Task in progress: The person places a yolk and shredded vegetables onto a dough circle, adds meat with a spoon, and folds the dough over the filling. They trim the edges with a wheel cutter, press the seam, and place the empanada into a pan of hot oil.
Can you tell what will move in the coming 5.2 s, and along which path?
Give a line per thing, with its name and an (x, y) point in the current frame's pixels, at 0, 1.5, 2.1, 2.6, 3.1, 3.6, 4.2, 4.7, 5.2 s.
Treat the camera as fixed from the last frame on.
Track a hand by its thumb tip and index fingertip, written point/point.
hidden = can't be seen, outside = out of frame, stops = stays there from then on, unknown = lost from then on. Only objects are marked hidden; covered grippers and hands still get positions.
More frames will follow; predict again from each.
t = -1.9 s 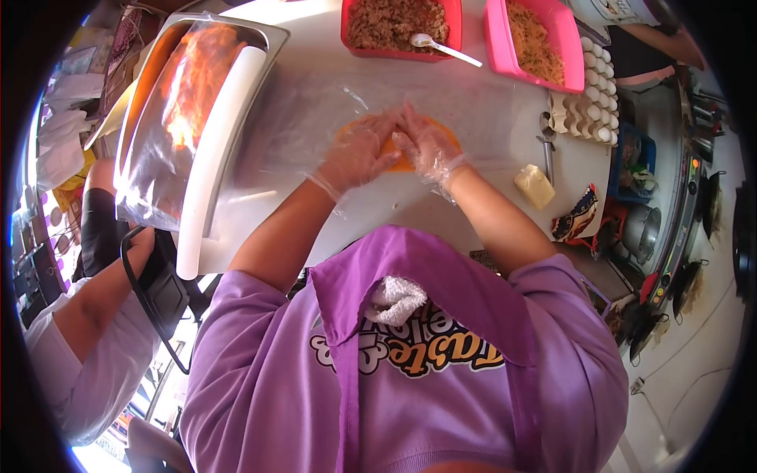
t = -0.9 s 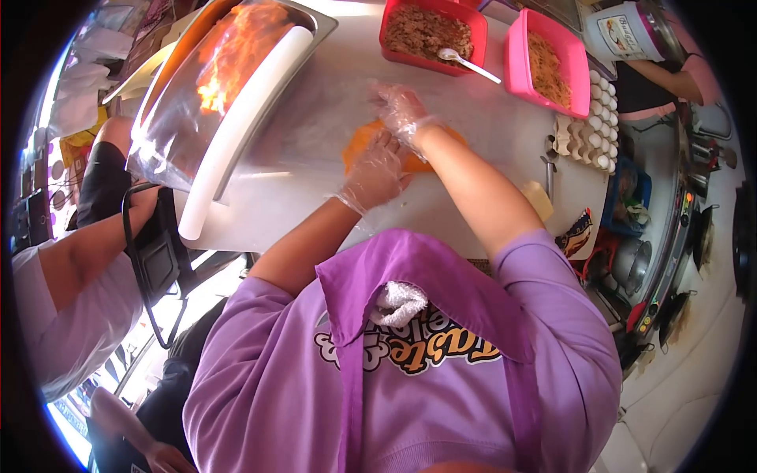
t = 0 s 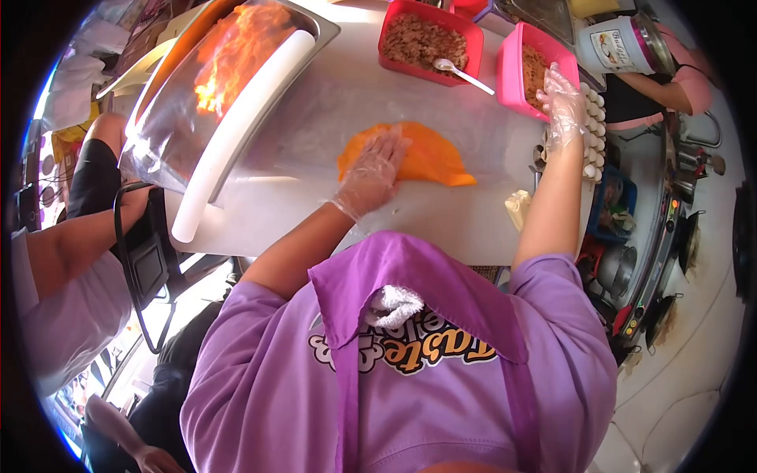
clear plastic work sheet: (408, 116) (385, 125) (378, 151) (378, 197) (422, 179) (395, 186) stops
left hand: (397, 179)/(408, 140) (401, 179)/(424, 161) (391, 216)/(396, 206) (339, 325)/(337, 321) (565, 89)/(566, 77) (482, 146)/(484, 130) (364, 264)/(373, 236) (408, 165)/(416, 129) (406, 160)/(410, 122)
right hand: (543, 78)/(543, 71) (445, 117)/(446, 114) (459, 163)/(451, 160) (424, 257)/(419, 251) (477, 253)/(468, 231) (492, 222)/(483, 208) (426, 263)/(421, 235) (532, 162)/(533, 162) (526, 170)/(531, 162)

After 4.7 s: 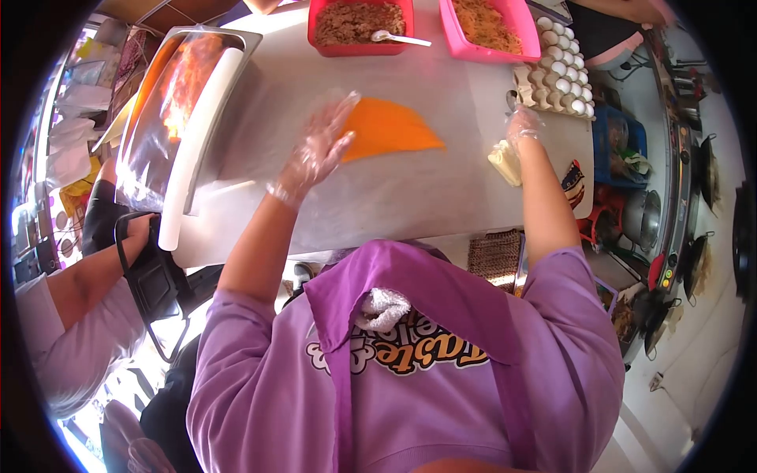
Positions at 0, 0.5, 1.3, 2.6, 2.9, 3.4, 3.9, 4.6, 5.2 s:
metal wheel cutter: (516, 116) (500, 119) (418, 125) (421, 139) (412, 125) (390, 109) (367, 104) (356, 103) (338, 96)
left hand: (352, 135)/(353, 100) (355, 134)/(350, 96) (338, 159)/(323, 125) (335, 159)/(321, 124) (335, 159)/(321, 125) (334, 159)/(321, 127) (328, 157)/(310, 127) (294, 157)/(280, 136) (292, 157)/(281, 136)
right hand: (509, 110)/(511, 110) (490, 112)/(495, 104) (421, 109)/(411, 108) (423, 141)/(431, 136) (414, 126)/(423, 122) (393, 107)/(401, 107) (359, 93)/(375, 98) (333, 97)/(356, 103) (330, 117)/(326, 116)

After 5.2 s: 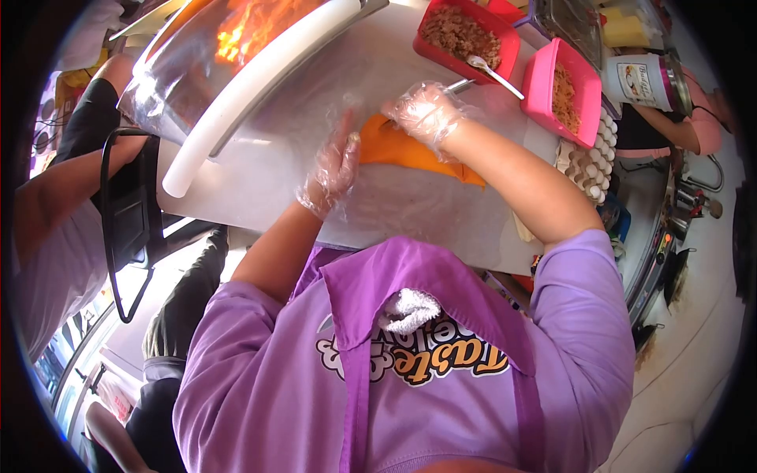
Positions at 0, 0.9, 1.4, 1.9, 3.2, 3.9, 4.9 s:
metal wheel cutter: (426, 102) (390, 165) (518, 156) stops
orange dough trimmings: hidden hidden hidden (489, 128) (298, 185) (327, 176) (346, 172)
left hand: (356, 141)/(348, 112) (326, 129)/(337, 108) (324, 119)/(344, 102) (331, 144)/(342, 123) (275, 154)/(297, 153) (309, 145)/(336, 144) (352, 166)/(361, 135)
right hand: (407, 117)/(401, 113) (400, 163)/(388, 148) (484, 181)/(491, 152) (501, 128)/(488, 119) (361, 161)/(364, 161) (408, 81)/(405, 95) (372, 143)/(374, 129)

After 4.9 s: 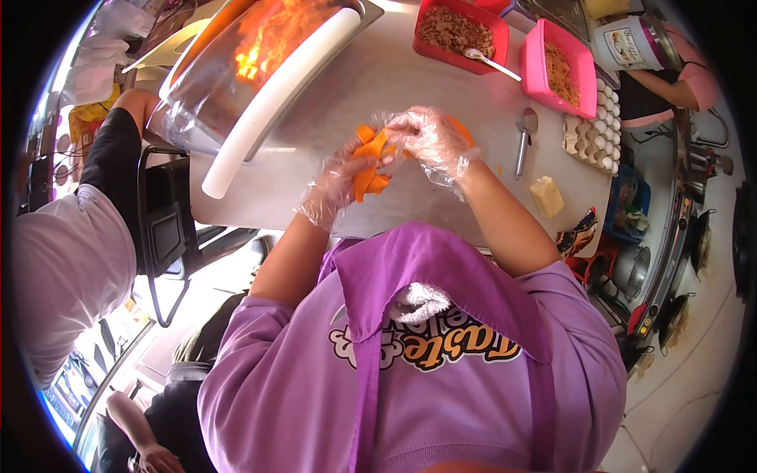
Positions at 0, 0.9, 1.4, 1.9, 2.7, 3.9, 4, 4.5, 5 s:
orange dough trimmings: (370, 163) (327, 114) (306, 2) (309, 8) stops
left hand: (375, 158)/(379, 132) (314, 87)/(338, 90) (298, 28)/(294, 5) (299, 7)/(282, 4) (394, 161)/(391, 124) (386, 153)/(363, 129) (379, 146)/(358, 124) (393, 135)/(371, 119) (403, 119)/(379, 106)
right hand: (390, 137)/(390, 125) (469, 35)/(475, 40) (482, 79)/(478, 79) (480, 155)/(478, 152) (462, 126)/(464, 100) (477, 155)/(486, 144) (475, 154)/(485, 142) (471, 144)/(483, 124) (466, 132)/(474, 109)

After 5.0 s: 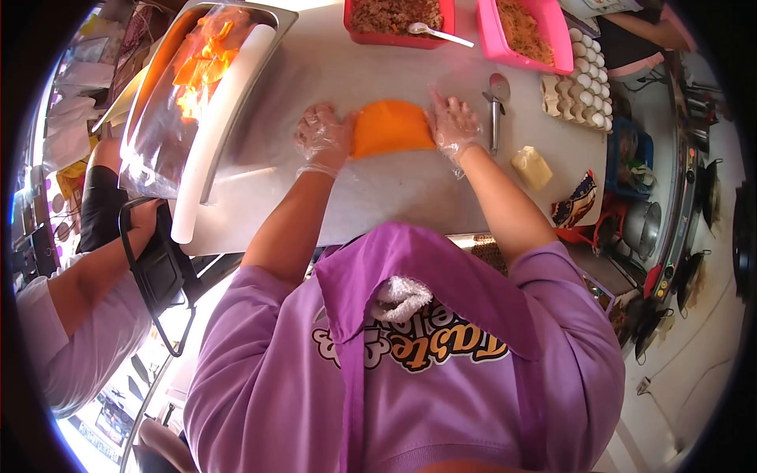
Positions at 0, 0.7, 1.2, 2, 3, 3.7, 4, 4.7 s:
left hand: (355, 115)/(329, 107) (367, 105)/(350, 90) (380, 99)/(359, 82) (297, 196)/(284, 185) (289, 200)/(306, 205) (308, 208)/(306, 206) (261, 182)/(274, 177) (361, 93)/(412, 96)
right hand: (427, 114)/(432, 87) (412, 109)/(412, 77) (392, 103)/(398, 62) (357, 103)/(389, 47) (351, 229)/(335, 182) (340, 220)/(321, 193) (341, 209)/(332, 195) (372, 199)/(354, 171)

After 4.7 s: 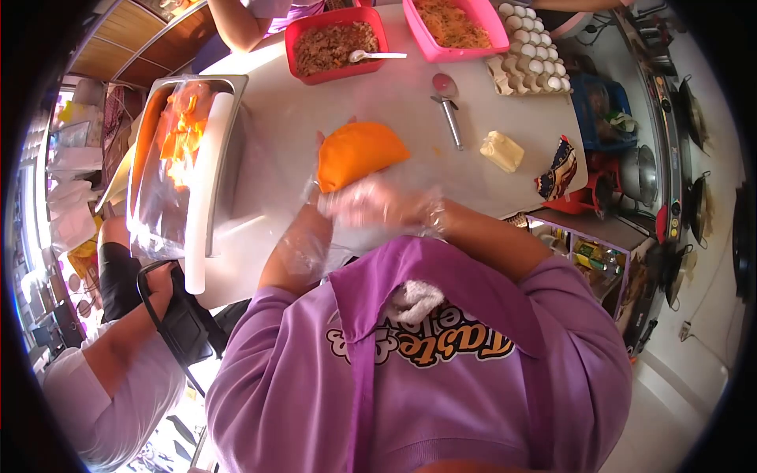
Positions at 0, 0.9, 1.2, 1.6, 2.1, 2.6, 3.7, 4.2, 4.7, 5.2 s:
raw orange half-moon empanada: (360, 154) (476, 153) (506, 165) (518, 197) (603, 299) (636, 282) (669, 250) (668, 244) (666, 230) (655, 219)
clear plastic work sheet: (361, 195) (361, 155) (353, 186) (372, 172) (372, 172) hidden hidden hidden hidden hidden
metal tongs with red handles: hidden hidden hidden hidden (572, 414) (572, 414) (570, 414) (662, 375) (678, 309) (677, 306)
left hand: (319, 131)/(364, 120) (312, 134)/(361, 103) (276, 161)/(303, 138) (300, 175)/(271, 147) (313, 86)/(300, 95) (654, 240)/(650, 233) (670, 271)/(672, 271) (683, 245)/(679, 252) (683, 224)/(680, 231) (664, 216)/(672, 226)
right hand: (347, 220)/(327, 200) (513, 141)/(475, 125) (528, 154)/(504, 133) (549, 197)/(532, 170) (627, 311)/(624, 286) (652, 293)/(656, 279) (555, 422)/(573, 422) (648, 390)/(653, 389) (673, 316)/(670, 321) (673, 315)/(670, 318)

